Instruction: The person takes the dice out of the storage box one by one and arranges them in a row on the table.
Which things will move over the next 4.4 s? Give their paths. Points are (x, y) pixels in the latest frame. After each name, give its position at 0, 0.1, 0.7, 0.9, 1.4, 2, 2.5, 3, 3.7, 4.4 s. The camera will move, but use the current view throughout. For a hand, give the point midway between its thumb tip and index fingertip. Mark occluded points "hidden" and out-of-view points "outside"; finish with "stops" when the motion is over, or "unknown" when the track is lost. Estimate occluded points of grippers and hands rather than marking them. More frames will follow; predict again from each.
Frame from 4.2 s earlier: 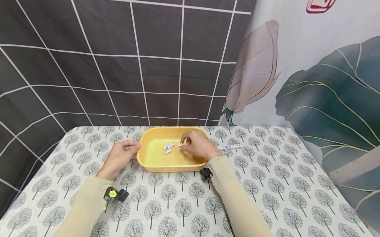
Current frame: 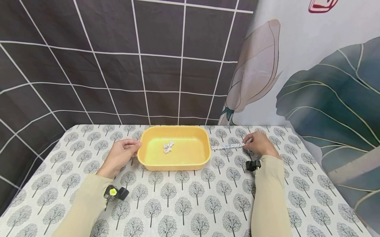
right hand: (246, 147) (246, 147) (244, 143) (241, 138) (229, 129) (214, 127) (198, 130) (186, 136) (175, 147) (176, 151)

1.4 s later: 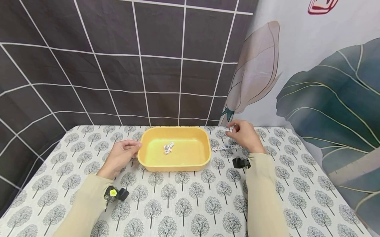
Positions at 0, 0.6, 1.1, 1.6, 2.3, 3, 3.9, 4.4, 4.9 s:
small white die: (172, 144) (172, 144) (172, 144) (172, 144) (172, 144) (173, 149) (174, 150) (178, 147) (184, 143)
right hand: (229, 130) (214, 127) (198, 130) (186, 137) (176, 148) (176, 151) (177, 153) (180, 151) (186, 146)

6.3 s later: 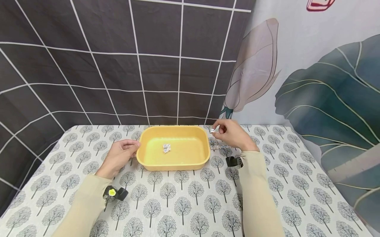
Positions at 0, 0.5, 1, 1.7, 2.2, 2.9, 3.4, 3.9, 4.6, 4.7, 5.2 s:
small white die: (213, 130) (222, 130) (231, 130) (242, 135) (245, 139) (245, 143) stops
right hand: (216, 133) (225, 132) (234, 132) (245, 137) (248, 142) (248, 145) (248, 144) (243, 137) (226, 133) (224, 132) (212, 134)

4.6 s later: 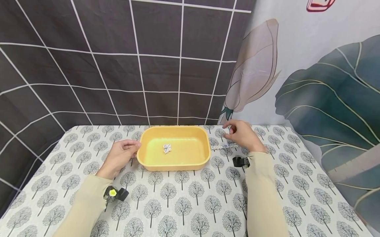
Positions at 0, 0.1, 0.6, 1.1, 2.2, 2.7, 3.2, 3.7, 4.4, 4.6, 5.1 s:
small white die: (169, 146) (169, 146) (169, 146) (169, 146) (169, 146) (169, 146) (172, 148) (172, 151) (178, 144) (180, 142) (189, 138)
right hand: (227, 133) (224, 132) (212, 134) (200, 135) (177, 146) (173, 149) (174, 151) (176, 152) (180, 148) (182, 145) (191, 140)

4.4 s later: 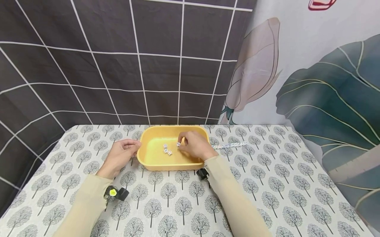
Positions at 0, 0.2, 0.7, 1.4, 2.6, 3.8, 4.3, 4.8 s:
small white die: (179, 144) (181, 142) (189, 138) (200, 132) (223, 128) (242, 132) (248, 137) (249, 141)
right hand: (180, 147) (183, 144) (191, 140) (204, 134) (226, 130) (245, 133) (249, 139) (253, 143)

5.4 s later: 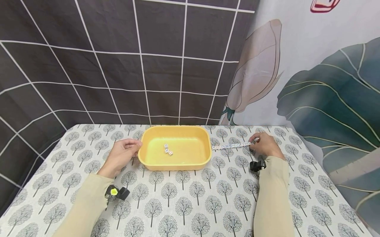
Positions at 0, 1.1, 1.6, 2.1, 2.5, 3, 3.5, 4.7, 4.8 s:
right hand: (253, 146) (235, 128) (219, 129) (206, 131) (197, 134) (185, 142) (177, 150) (173, 156) (173, 156)

